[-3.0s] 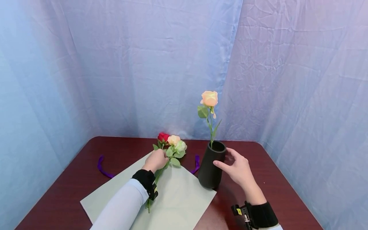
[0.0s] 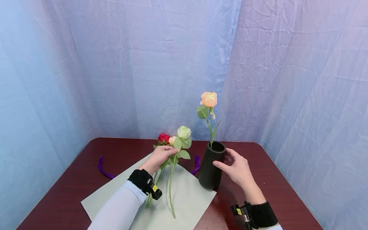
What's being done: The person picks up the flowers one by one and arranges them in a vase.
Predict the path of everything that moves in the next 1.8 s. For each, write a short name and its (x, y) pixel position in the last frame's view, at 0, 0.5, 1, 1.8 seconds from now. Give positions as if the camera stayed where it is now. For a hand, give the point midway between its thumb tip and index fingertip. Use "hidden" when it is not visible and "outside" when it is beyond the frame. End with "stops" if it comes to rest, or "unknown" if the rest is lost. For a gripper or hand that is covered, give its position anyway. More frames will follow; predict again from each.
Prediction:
pale green rose: (175, 156) (174, 154) (176, 151) (170, 141)
left hand: (178, 152) (178, 149) (177, 146) (168, 138)

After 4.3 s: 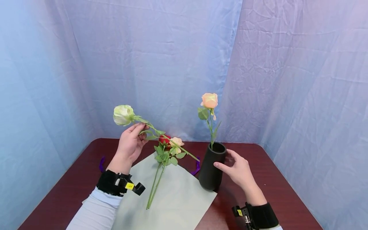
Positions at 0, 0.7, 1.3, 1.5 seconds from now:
pale green rose: (154, 130) (157, 127) (161, 122) (164, 121)
left hand: (146, 124) (149, 121) (153, 118) (154, 116)

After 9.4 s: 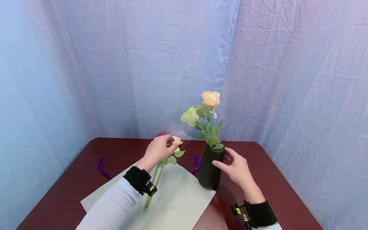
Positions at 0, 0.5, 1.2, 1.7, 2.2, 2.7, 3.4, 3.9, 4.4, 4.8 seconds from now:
small peach rose: (166, 160) (166, 160) (166, 160) (166, 160) (166, 160) (164, 159) (164, 159) (165, 155) (163, 148) (162, 144)
left hand: (177, 145) (174, 148) (175, 154) (168, 159) (167, 160) (166, 161) (166, 158) (166, 154) (162, 147) (163, 144)

